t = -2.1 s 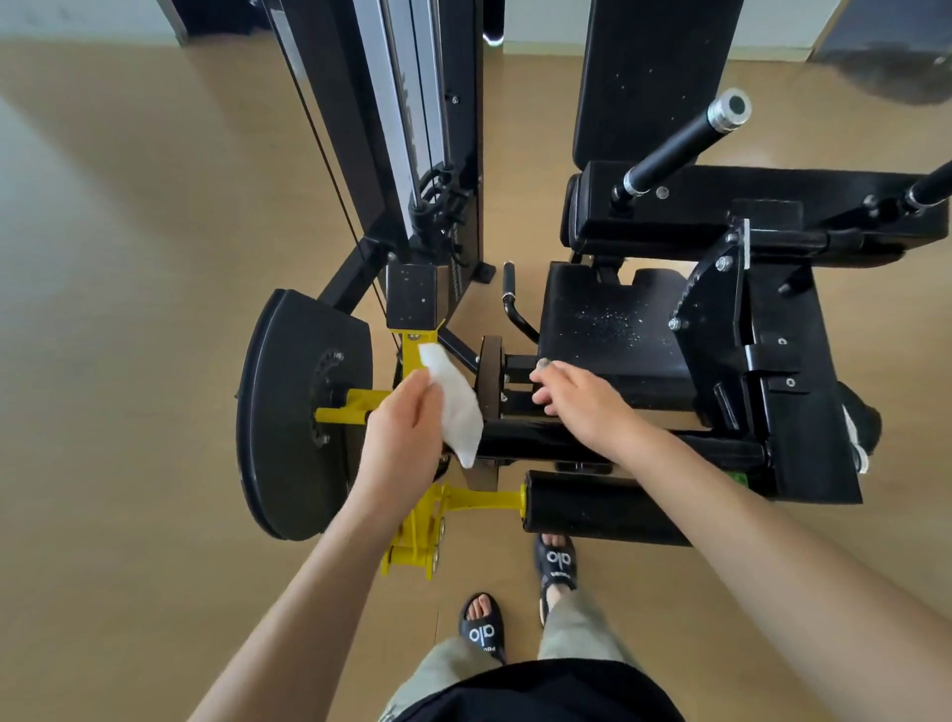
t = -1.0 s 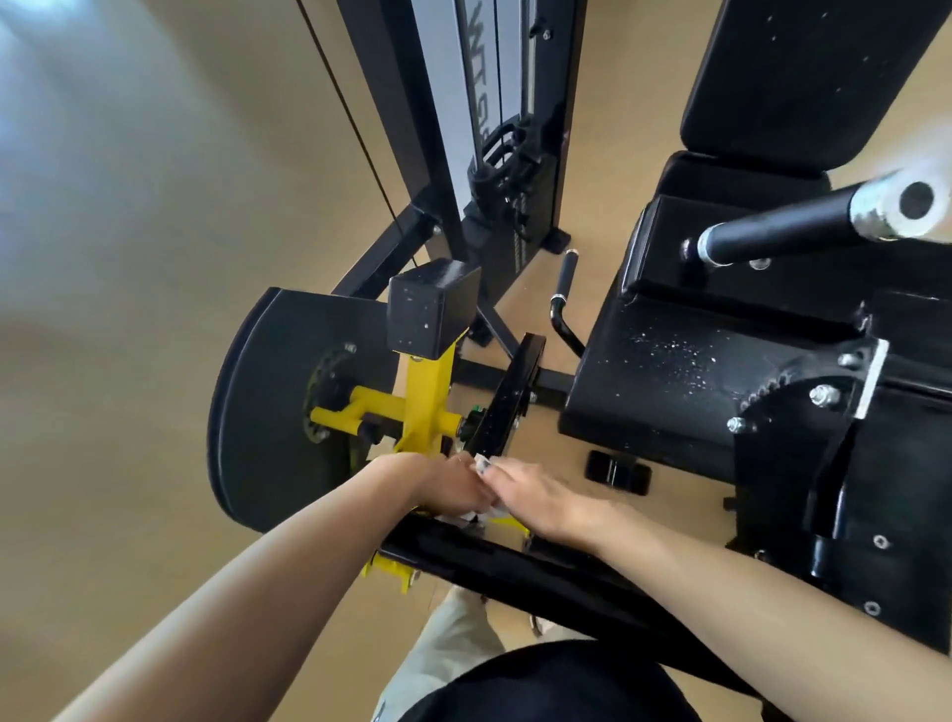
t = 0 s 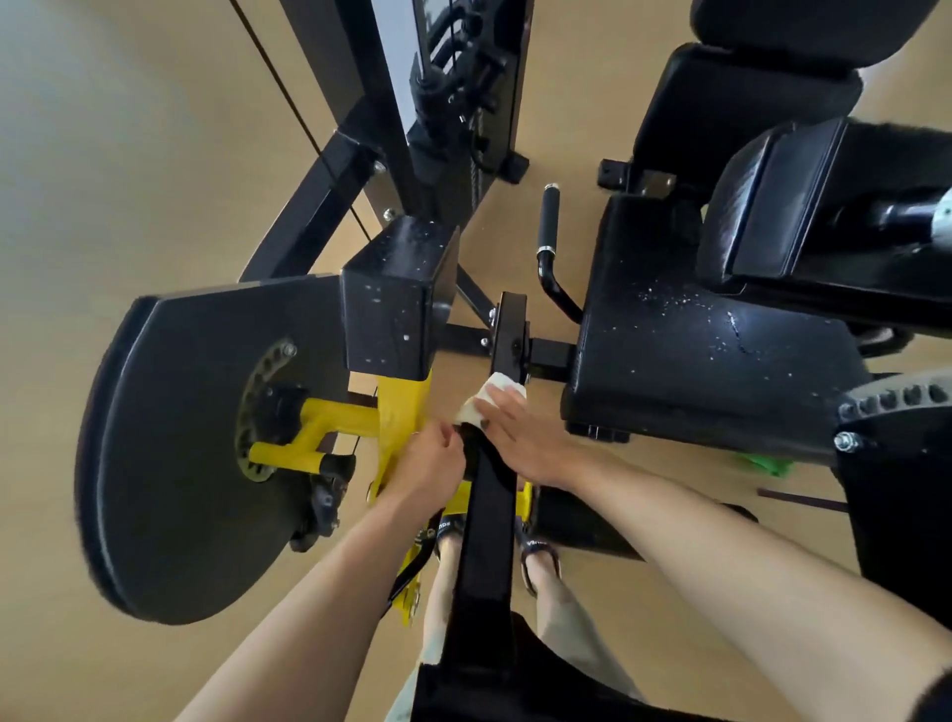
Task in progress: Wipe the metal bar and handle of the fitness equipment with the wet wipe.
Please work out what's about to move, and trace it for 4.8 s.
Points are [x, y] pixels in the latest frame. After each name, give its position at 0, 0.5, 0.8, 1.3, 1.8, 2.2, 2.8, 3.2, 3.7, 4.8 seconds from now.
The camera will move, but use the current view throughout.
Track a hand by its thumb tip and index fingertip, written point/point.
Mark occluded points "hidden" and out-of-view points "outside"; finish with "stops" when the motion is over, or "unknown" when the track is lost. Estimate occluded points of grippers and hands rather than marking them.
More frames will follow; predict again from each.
white wet wipe: [492, 399] [496, 382] [501, 334] [508, 301] [490, 384] [483, 420] [368, 262] [383, 226] [387, 234] hidden
left hand: [447, 427]/[457, 443] [468, 394]/[472, 402] [470, 373]/[474, 394] [477, 371]/[481, 387] [452, 435]/[462, 435] [402, 419]/[412, 424] [437, 327]/[354, 298] [427, 314]/[350, 292] [430, 318]/[356, 300] [439, 325]/[355, 304]
right hand: [485, 419]/[476, 396] [494, 399]/[486, 380] [498, 341]/[495, 329] [488, 308]/[492, 313] [474, 410]/[484, 382] [502, 419]/[492, 422] [372, 274]/[366, 244] [371, 224]/[365, 238] [394, 230]/[380, 227] unknown

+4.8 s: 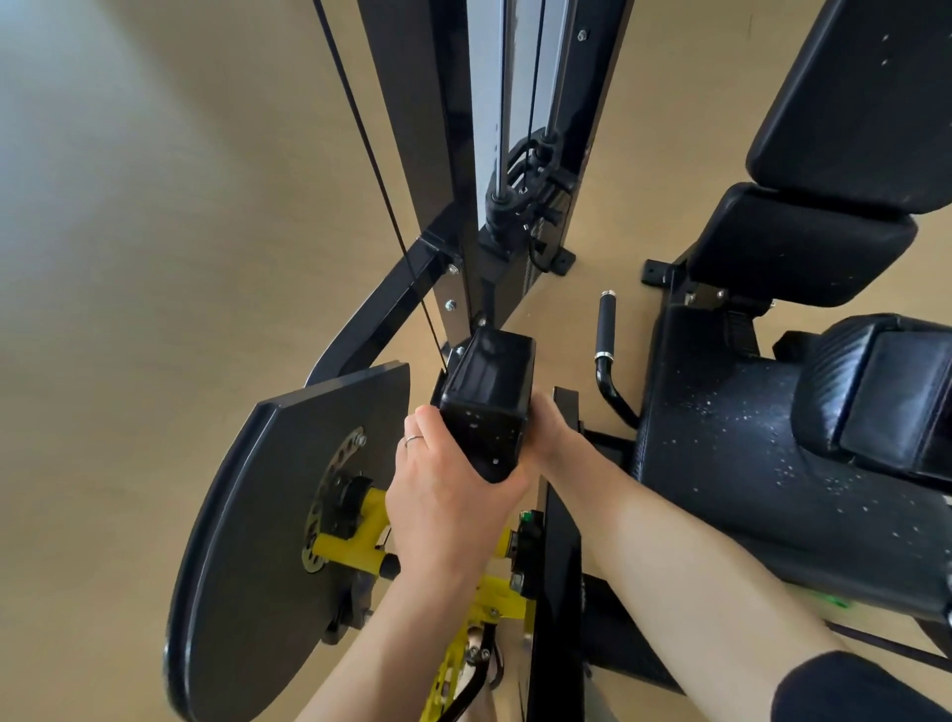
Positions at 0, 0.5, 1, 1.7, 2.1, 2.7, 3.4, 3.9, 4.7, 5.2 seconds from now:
white wet wipe: hidden hidden [535, 433] [465, 408] [444, 454] [432, 444] [475, 419] [487, 375] [647, 492] [921, 663]
left hand: [529, 451]/[451, 423] [522, 454]/[446, 420] [468, 479]/[445, 415] [386, 405]/[448, 431] [382, 402]/[438, 431] [380, 404]/[424, 412] [397, 407]/[445, 411] [422, 403]/[439, 416] [673, 464]/[617, 403] [950, 626]/[913, 606]

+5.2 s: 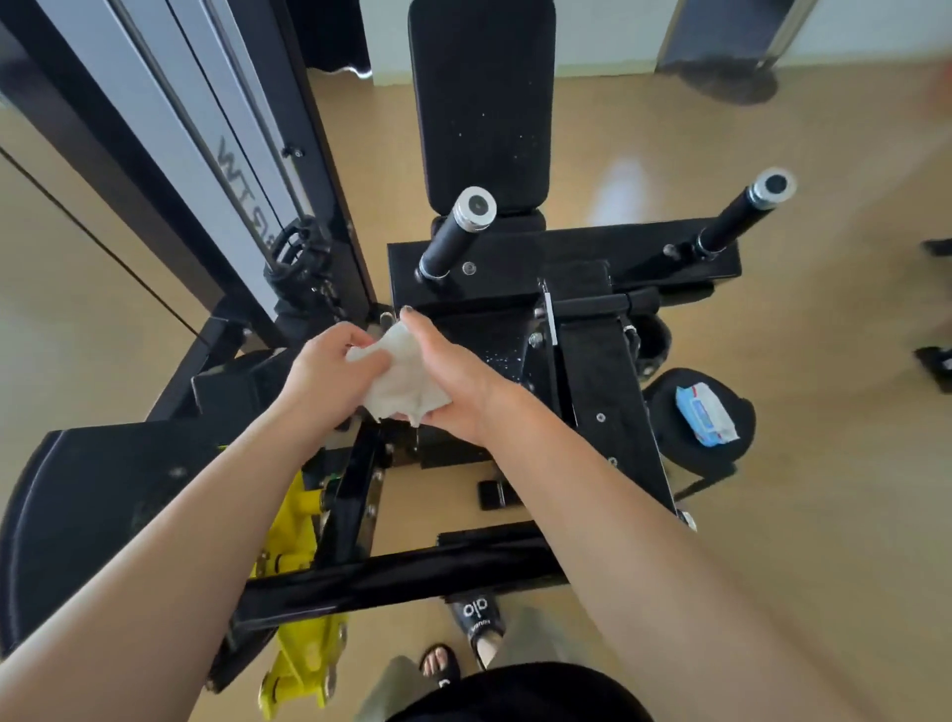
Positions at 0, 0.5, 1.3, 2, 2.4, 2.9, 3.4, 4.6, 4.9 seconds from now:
white wet wipe: [399, 377] [479, 407] [547, 405] [776, 399] [886, 319] [837, 228] [765, 179] [693, 205] [631, 213]
left hand: [388, 351]/[380, 352] [444, 413]/[442, 394] [535, 407]/[554, 411] [767, 350]/[750, 333] [868, 272]/[848, 274] [755, 170]/[693, 199] [721, 190]/[685, 263] [718, 202]/[743, 189] [711, 216]/[727, 219]
right hand: [399, 312]/[381, 361] [635, 364]/[624, 356] [632, 350]/[607, 367] [814, 363]/[763, 357] [916, 295]/[871, 295] [863, 214]/[822, 212] [768, 173]/[751, 169] [723, 210]/[681, 212] [653, 204]/[606, 219]

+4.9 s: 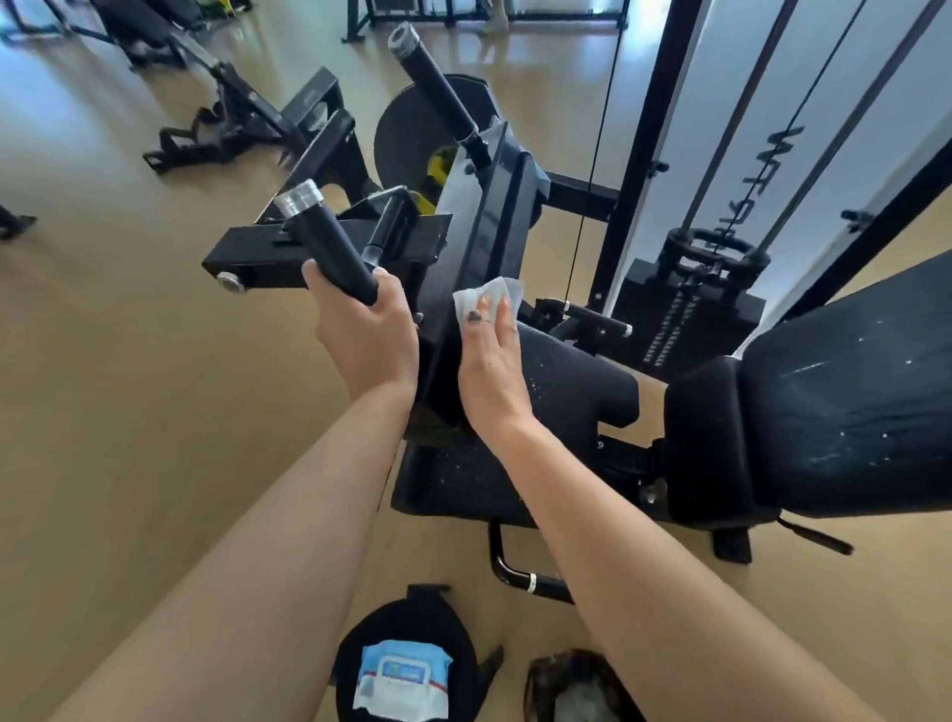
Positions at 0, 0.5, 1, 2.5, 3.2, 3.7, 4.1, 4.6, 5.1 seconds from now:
white wet wipe: [488, 305] [485, 323] [516, 232] [509, 226] [520, 204] [529, 161] [518, 215] [513, 288] [540, 184]
left hand: [377, 269]/[354, 263] [383, 258]/[337, 275] [456, 233]/[445, 257] [444, 247]/[438, 272] stops
right hand: [476, 308]/[496, 287] [466, 339]/[481, 306] [504, 234]/[501, 222] [497, 250]/[498, 219] [498, 219]/[509, 199] [521, 161]/[523, 151] [498, 223]/[509, 199] [516, 238]/[464, 273] [565, 162]/[505, 174]

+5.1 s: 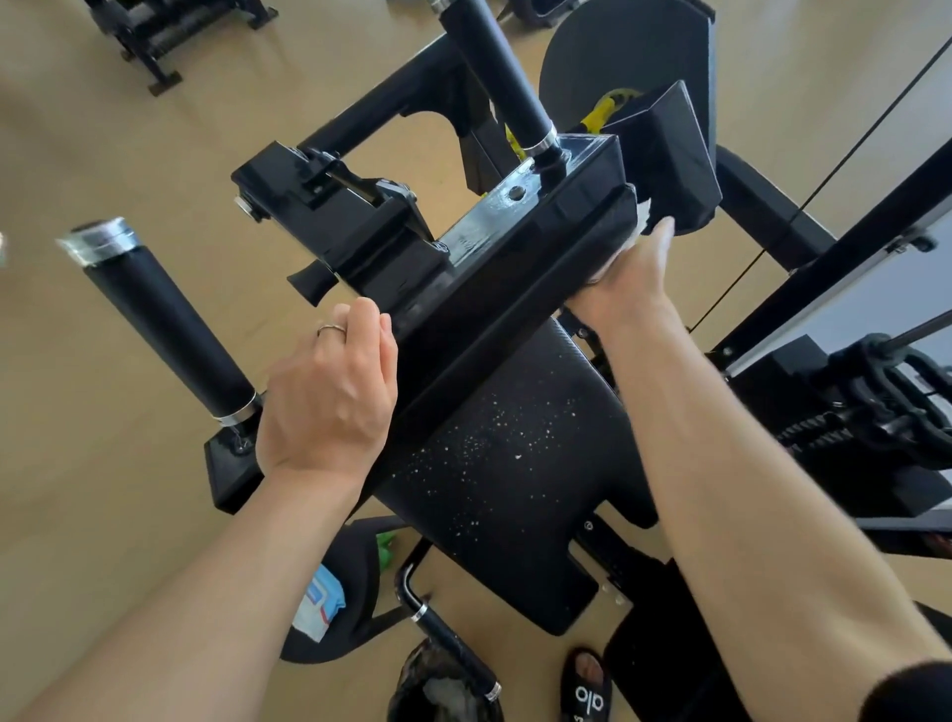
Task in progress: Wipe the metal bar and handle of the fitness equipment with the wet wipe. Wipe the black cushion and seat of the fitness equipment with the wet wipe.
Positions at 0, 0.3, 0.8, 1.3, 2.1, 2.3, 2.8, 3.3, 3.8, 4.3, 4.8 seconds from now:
white wet wipe: [628, 238] [430, 442] [410, 462] [392, 483] [391, 523] [459, 613] outside outside outside outside outside
left hand: [367, 310]/[352, 338] [370, 311]/[355, 334] [374, 312]/[367, 331] [350, 400]/[341, 411] [360, 411]/[345, 414] [425, 530]/[412, 496] outside outside outside outside outside
right hand: [683, 222]/[586, 204] [487, 374]/[407, 374] [474, 414]/[395, 393] [474, 435]/[398, 400] [468, 507]/[427, 470] [555, 627]/[490, 575] outside unknown

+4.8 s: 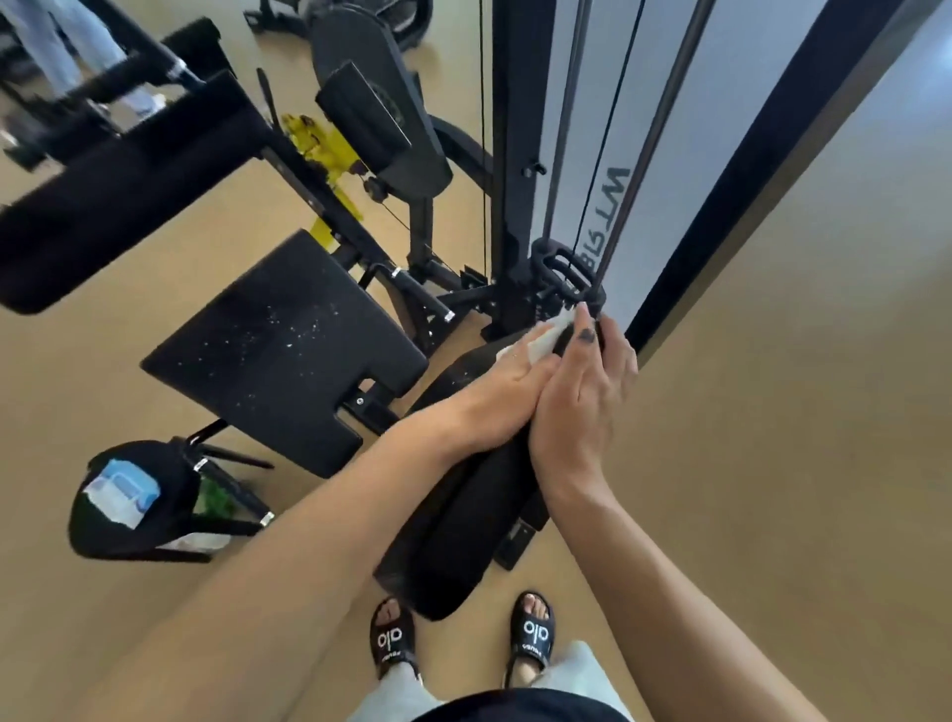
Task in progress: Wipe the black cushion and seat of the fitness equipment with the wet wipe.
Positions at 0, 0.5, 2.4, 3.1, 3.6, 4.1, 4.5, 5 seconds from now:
white wet wipe: [541, 338] [464, 439] [481, 448] [484, 421] [510, 353] [528, 325] [427, 459] hidden
left hand: [556, 350]/[566, 311] [466, 461]/[474, 407] [475, 437]/[498, 396] [472, 439]/[484, 396] [507, 352]/[517, 334] [534, 333]/[555, 331] [436, 428]/[446, 431] unknown
right hand: [573, 344]/[581, 312] [584, 341]/[596, 306] [559, 346]/[571, 314] [552, 352]/[564, 318] [559, 348]/[572, 312] [553, 339]/[571, 306] [551, 279]/[553, 333] [524, 286]/[552, 332]

